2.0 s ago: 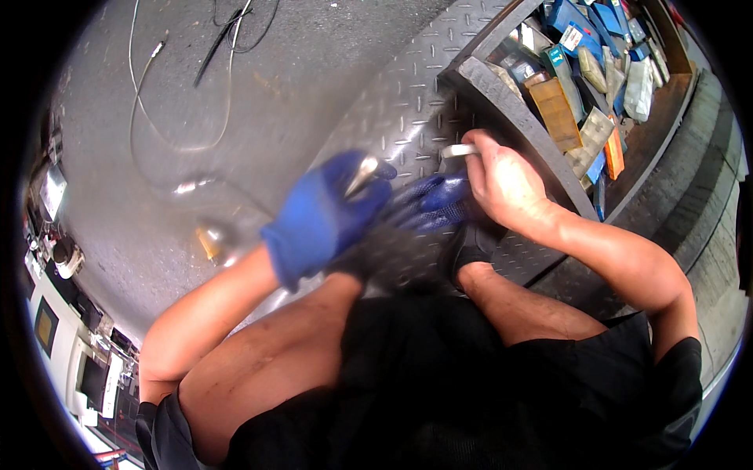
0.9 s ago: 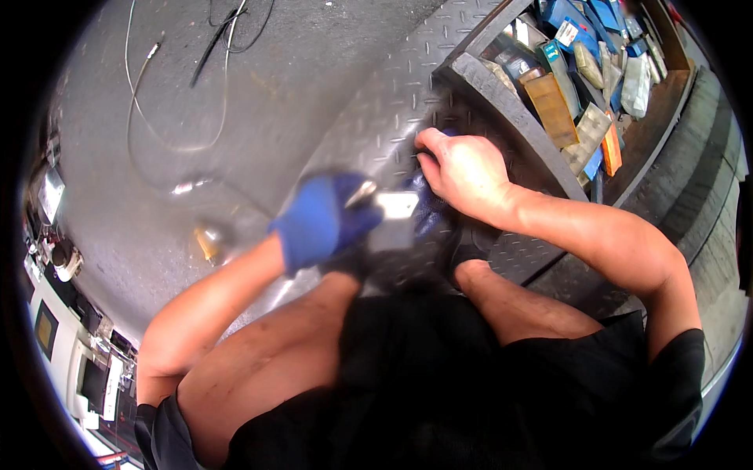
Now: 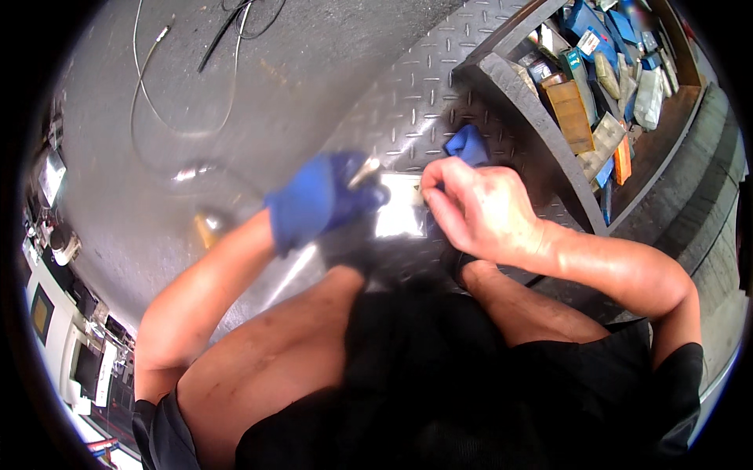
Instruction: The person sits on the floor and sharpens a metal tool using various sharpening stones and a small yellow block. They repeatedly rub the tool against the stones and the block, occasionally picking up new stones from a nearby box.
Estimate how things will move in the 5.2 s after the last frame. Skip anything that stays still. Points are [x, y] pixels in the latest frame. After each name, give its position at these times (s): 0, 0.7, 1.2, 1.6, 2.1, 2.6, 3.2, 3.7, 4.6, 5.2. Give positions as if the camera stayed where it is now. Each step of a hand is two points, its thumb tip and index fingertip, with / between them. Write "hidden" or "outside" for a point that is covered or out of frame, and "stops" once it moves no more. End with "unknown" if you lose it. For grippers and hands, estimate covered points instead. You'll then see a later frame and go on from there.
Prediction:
small clear plastic insert case: [401, 200] [409, 194] [412, 194] [410, 186] [415, 188] [419, 191] [429, 191] [573, 87] [601, 86] [601, 86]
metal tool holder bar: [365, 172] [368, 163] [370, 163] [363, 154] [368, 153] [369, 157] [373, 169] [352, 151] [370, 161] [370, 161]
small yellow flag wrench: hidden [475, 194] [471, 191] [487, 199] [488, 206] [490, 205] [490, 198] hidden hidden [627, 100]
left hand: [376, 198]/[378, 184] [386, 197]/[392, 171] [391, 196]/[395, 172] [385, 183]/[389, 170] [387, 186]/[393, 166] [393, 190]/[403, 164] [396, 193]/[406, 169] [380, 169]/[393, 146] [388, 182]/[402, 169] [386, 178]/[395, 166]
right hand: [432, 191]/[432, 183] [443, 181]/[443, 162] [436, 181]/[440, 164] [460, 197]/[447, 151] [447, 232]/[443, 148] [448, 228]/[442, 157] [444, 210]/[448, 198] [588, 112]/[588, 95] [563, 152]/[555, 125] [487, 189]/[468, 153]

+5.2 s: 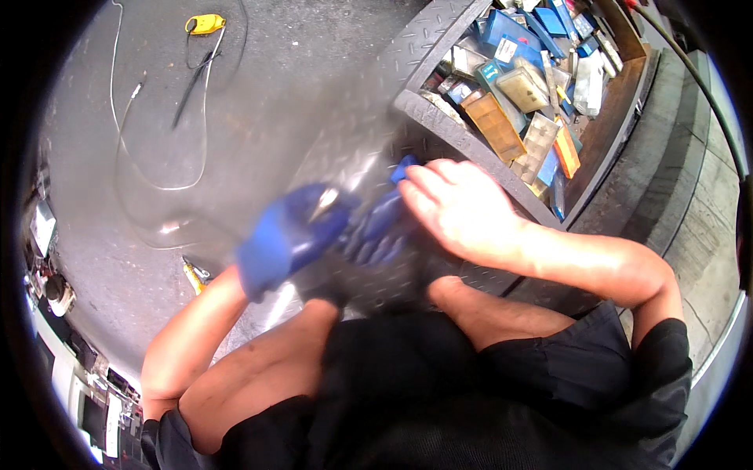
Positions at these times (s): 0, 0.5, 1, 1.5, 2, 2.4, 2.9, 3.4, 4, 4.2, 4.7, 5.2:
metal tool holder bar: [325, 202] [326, 221] [319, 223] [295, 207] [260, 217] [285, 233] [234, 185] hidden outside [607, 54] [459, 9] outside
blue rubber-coated work glove: [384, 219] [375, 247] [361, 161] [365, 176] [343, 183] [332, 92] [345, 51] hidden hidden hidden hidden hidden
wooden drawer of insert cases: [532, 100] [532, 100] [532, 100] [532, 100] [532, 100] [532, 100] [532, 100] [532, 100] [532, 100] [532, 100] [532, 71] [548, 79]
left hand: [340, 216]/[348, 204] [352, 237]/[355, 233] [366, 262]/[357, 224] [331, 218]/[328, 195] [288, 187]/[287, 167] [330, 244]/[338, 215] [312, 207]/[304, 184] unknown
right hand: [432, 211]/[409, 182] [414, 273]/[413, 254] [374, 228]/[356, 206] [347, 220]/[362, 211] [357, 229]/[369, 213] [360, 107]/[337, 148] [335, 29]/[304, 29] unknown

